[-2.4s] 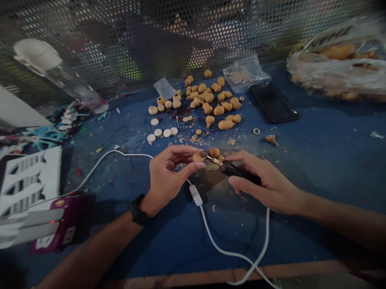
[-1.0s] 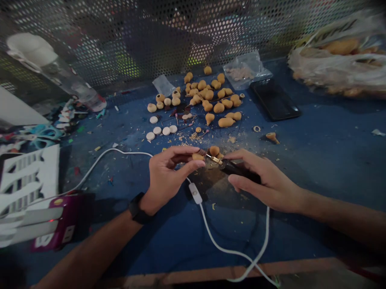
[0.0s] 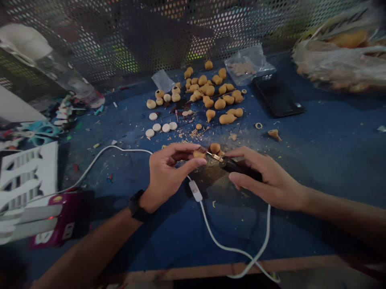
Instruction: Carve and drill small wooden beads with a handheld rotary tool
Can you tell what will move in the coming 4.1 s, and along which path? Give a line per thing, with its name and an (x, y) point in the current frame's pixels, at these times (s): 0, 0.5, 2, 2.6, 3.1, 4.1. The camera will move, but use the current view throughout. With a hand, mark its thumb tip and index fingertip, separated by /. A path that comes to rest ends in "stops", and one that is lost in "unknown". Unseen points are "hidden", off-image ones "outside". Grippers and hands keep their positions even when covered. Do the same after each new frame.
black corded rotary tool: (240, 167) (240, 167) (247, 157) (245, 160) (241, 167) (241, 168)
left hand: (208, 161)/(198, 149) (208, 162)/(198, 149) (209, 161)/(195, 142) (203, 156)/(191, 143) (205, 157)/(193, 145) (208, 160)/(195, 145)
right hand: (226, 174)/(221, 162) (225, 173)/(220, 163) (236, 165)/(232, 152) (233, 170)/(230, 156) (229, 175)/(224, 162) (228, 177)/(222, 165)

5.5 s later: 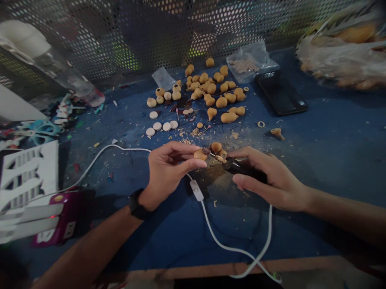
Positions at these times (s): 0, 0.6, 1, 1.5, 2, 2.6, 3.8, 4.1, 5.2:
left hand: (213, 164)/(197, 152) (214, 163)/(196, 153) (213, 165)/(197, 152) (207, 160)/(195, 145) (206, 159)/(195, 146) (211, 166)/(196, 152) (213, 161)/(196, 153) (212, 162)/(196, 154) (204, 158)/(197, 143)

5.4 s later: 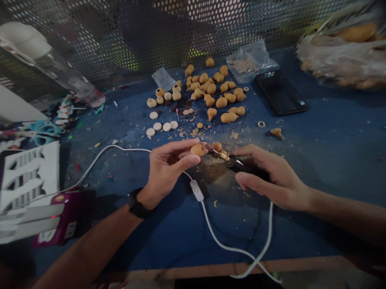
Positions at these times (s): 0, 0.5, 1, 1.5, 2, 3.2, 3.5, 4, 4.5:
black corded rotary tool: (244, 166) (246, 164) (248, 162) (248, 161) (247, 161) (245, 170) (244, 171) (243, 174) (244, 176)
small tan hollow bead: (198, 150) (194, 151) (190, 150) (184, 147) (183, 147) (197, 158) (198, 160) stops
left hand: (202, 157)/(198, 141) (190, 148)/(204, 145) (185, 142)/(200, 150) (177, 132)/(192, 156) (175, 131)/(189, 160) (199, 165)/(201, 158) (201, 167)/(200, 160) (203, 170)/(202, 164) (204, 172)/(201, 167)
right hand: (233, 173)/(227, 160) (234, 173)/(230, 160) (236, 170)/(234, 157) (235, 169)/(232, 157) (236, 170)/(232, 157) (232, 179)/(227, 165) (233, 182)/(225, 168) (231, 184)/(222, 172) (229, 186)/(225, 178)

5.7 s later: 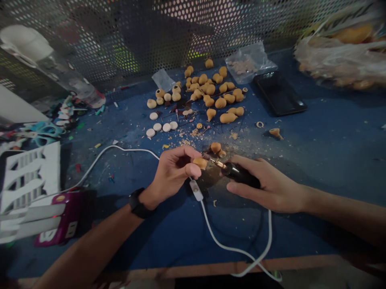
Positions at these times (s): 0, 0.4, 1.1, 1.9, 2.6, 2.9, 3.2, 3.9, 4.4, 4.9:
black corded rotary tool: (240, 174) (241, 175) (240, 174) (240, 174) (240, 174) (244, 166) stops
small tan hollow bead: (200, 163) (200, 163) (200, 162) (199, 162) (199, 162) (200, 156) (202, 152) (203, 153) (200, 152) (201, 150)
left hand: (205, 174)/(199, 165) (206, 172)/(200, 164) (206, 171)/(200, 164) (204, 169)/(198, 164) (205, 169)/(200, 163) (210, 163)/(204, 156) (211, 160)/(206, 146) (209, 160)/(208, 148) (200, 153)/(209, 150) (201, 150)/(205, 143)
right hand: (223, 185)/(224, 179) (223, 185)/(225, 180) (223, 185)/(226, 180) (223, 183)/(224, 178) (223, 184)/(223, 179) (226, 176)/(233, 177) (227, 175)/(231, 175) (226, 175)/(234, 176) (227, 174)/(238, 176) (226, 175)/(232, 176)

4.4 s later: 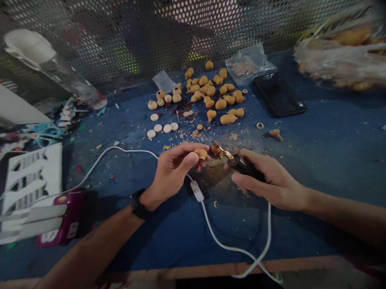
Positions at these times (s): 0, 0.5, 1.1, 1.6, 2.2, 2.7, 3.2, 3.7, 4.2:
small tan hollow bead: (201, 153) (202, 150) (203, 154) (204, 157) (198, 157) (203, 161) (205, 164) stops
left hand: (200, 154)/(209, 150) (202, 151)/(206, 144) (210, 159)/(207, 147) (210, 164)/(205, 152) (200, 160)/(199, 156) (202, 162)/(206, 159) (204, 166)/(208, 162) stops
right hand: (227, 175)/(239, 177) (227, 176)/(233, 177) (226, 177)/(233, 177) (227, 176)/(233, 177) (230, 169)/(226, 159) (228, 173)/(228, 163) stops

